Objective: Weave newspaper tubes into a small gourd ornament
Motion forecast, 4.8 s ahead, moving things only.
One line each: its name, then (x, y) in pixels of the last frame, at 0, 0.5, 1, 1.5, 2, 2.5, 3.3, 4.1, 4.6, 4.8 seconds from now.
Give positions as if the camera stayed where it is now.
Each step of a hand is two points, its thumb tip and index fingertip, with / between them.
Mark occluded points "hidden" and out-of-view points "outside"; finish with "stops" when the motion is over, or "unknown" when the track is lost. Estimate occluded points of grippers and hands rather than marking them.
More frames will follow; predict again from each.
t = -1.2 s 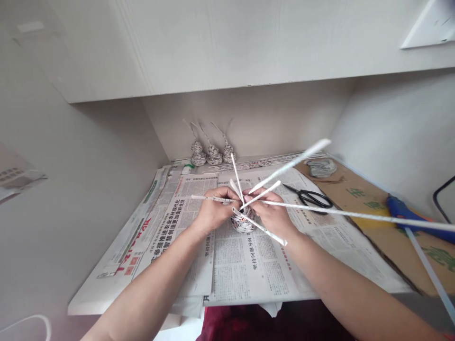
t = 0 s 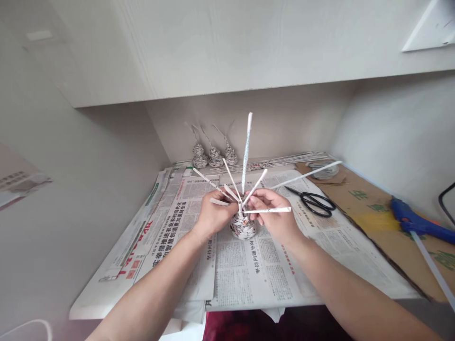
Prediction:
left hand: (242, 205)/(244, 200) (243, 209)/(243, 194) (245, 209)/(245, 195) (242, 207)/(245, 205) (244, 210)/(250, 214) (247, 210)/(255, 213) (248, 208)/(252, 210) (247, 212)/(248, 203) (245, 209)/(252, 212) (245, 209)/(253, 212)
right hand: (251, 199)/(246, 198) (246, 208)/(246, 206) (247, 210)/(243, 205) (250, 203)/(250, 200) (251, 203)/(253, 203) (252, 200)/(259, 203) (254, 197)/(259, 202) (252, 208)/(250, 206) (254, 199)/(253, 201) (248, 207)/(246, 205)

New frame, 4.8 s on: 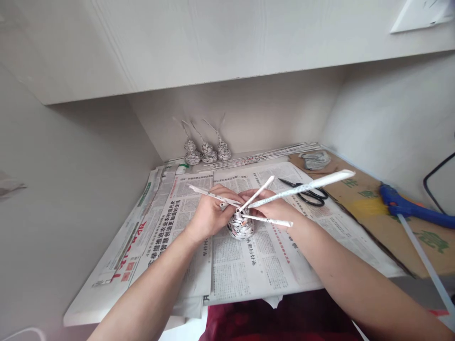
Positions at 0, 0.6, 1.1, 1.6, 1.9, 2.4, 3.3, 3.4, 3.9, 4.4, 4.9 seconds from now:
left hand: (238, 203)/(246, 206) (237, 204)/(244, 206) (230, 201)/(238, 202) (233, 202)/(237, 204) (232, 202)/(235, 202) (232, 201)/(236, 201) (233, 199)/(232, 195) (233, 199)/(231, 193) (232, 200)/(235, 195) (236, 202)/(236, 197) (236, 202)/(241, 200)
right hand: (241, 202)/(239, 200) (239, 197)/(246, 202) (242, 197)/(248, 202) (244, 193)/(246, 196) (242, 197)/(244, 200) (242, 198)/(243, 199) (241, 194)/(245, 207) (242, 197)/(244, 207) (249, 200)/(244, 199) (244, 198)/(242, 198) (245, 199)/(247, 201)

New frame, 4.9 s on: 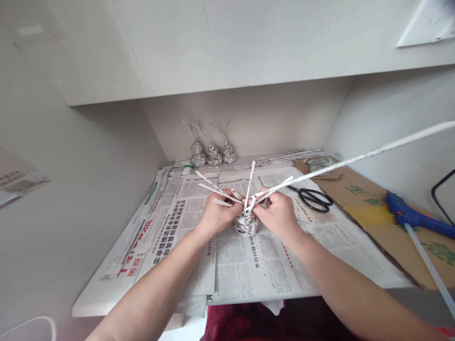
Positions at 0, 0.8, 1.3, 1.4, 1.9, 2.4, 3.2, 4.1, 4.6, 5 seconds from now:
left hand: (242, 204)/(247, 203) (245, 204)/(244, 203) (246, 202)/(246, 200) (247, 204)/(247, 201) (245, 203)/(249, 204) (250, 209)/(254, 211) (250, 210)/(245, 199) (236, 198)/(237, 199) (238, 201)/(239, 202) (240, 201)/(237, 200)
right hand: (251, 201)/(252, 204) (250, 203)/(247, 203) (253, 196)/(256, 194) (253, 197)/(256, 195) (252, 195)/(255, 196) (252, 198)/(255, 198) (251, 203)/(247, 201) stops

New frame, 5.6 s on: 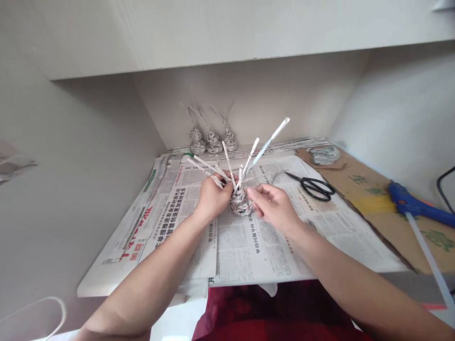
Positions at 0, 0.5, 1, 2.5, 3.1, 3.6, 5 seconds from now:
left hand: (234, 183)/(238, 179) (239, 188)/(243, 182) (238, 186)/(241, 184) (242, 193)/(253, 196) (242, 190)/(245, 181) (238, 187)/(239, 187) (240, 189)/(246, 187)
right hand: (249, 189)/(251, 197) (242, 190)/(247, 190) (246, 182)/(250, 184) (246, 184)/(250, 183) (247, 185)/(241, 183) (249, 189)/(249, 186) (252, 188)/(248, 183)

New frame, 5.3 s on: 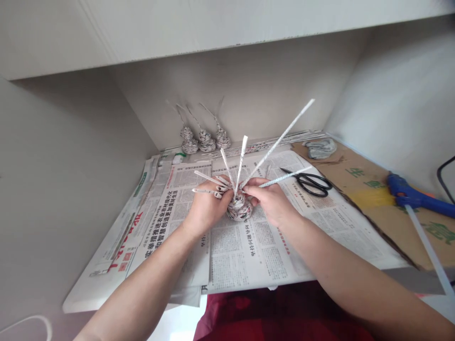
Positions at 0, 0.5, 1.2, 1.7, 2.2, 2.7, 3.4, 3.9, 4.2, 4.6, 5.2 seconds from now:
partly woven newspaper gourd with protruding tubes: (240, 206) (236, 206) (235, 206) (239, 205) (239, 206) (239, 207) (248, 203) (247, 201) (247, 200) (246, 202) (247, 205)
right hand: (243, 187)/(243, 189) (239, 191)/(240, 195) (237, 194)/(238, 190) (244, 188)/(242, 186) (244, 190)/(242, 189) (243, 192)/(238, 191) (245, 184)/(244, 178) (247, 186)/(243, 181) (249, 182)/(251, 189) (249, 190)/(242, 189) (247, 189)/(241, 190)

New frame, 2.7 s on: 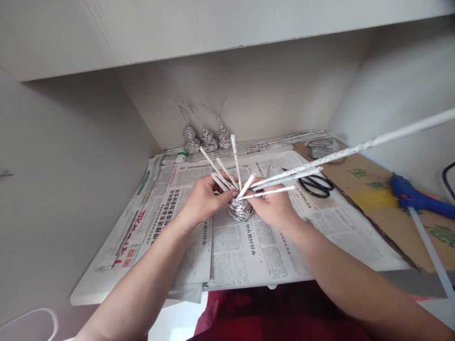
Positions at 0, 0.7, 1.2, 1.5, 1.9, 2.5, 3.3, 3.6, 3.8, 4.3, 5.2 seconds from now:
partly woven newspaper gourd with protruding tubes: (240, 207) (249, 203) (249, 200) (248, 200) (247, 202) (248, 204) (249, 205) (247, 204) (248, 205) (252, 206) (252, 206)
left hand: (239, 193)/(238, 184) (240, 191)/(238, 190) (240, 192)/(237, 188) (239, 191)/(236, 187) (239, 192)/(240, 188) (237, 196)/(243, 189) (240, 195)/(240, 190) (237, 193)/(240, 191) (236, 194)/(244, 195) (239, 198)/(251, 200) (242, 195)/(241, 187)
right hand: (244, 192)/(240, 191) (247, 184)/(245, 178) (249, 186)/(245, 181) (251, 182)/(252, 189) (250, 190)/(243, 189) (249, 189)/(243, 190) (245, 194)/(242, 194) (249, 189)/(246, 188) (249, 189)/(244, 191) (249, 185)/(248, 185) (251, 188)/(247, 184)

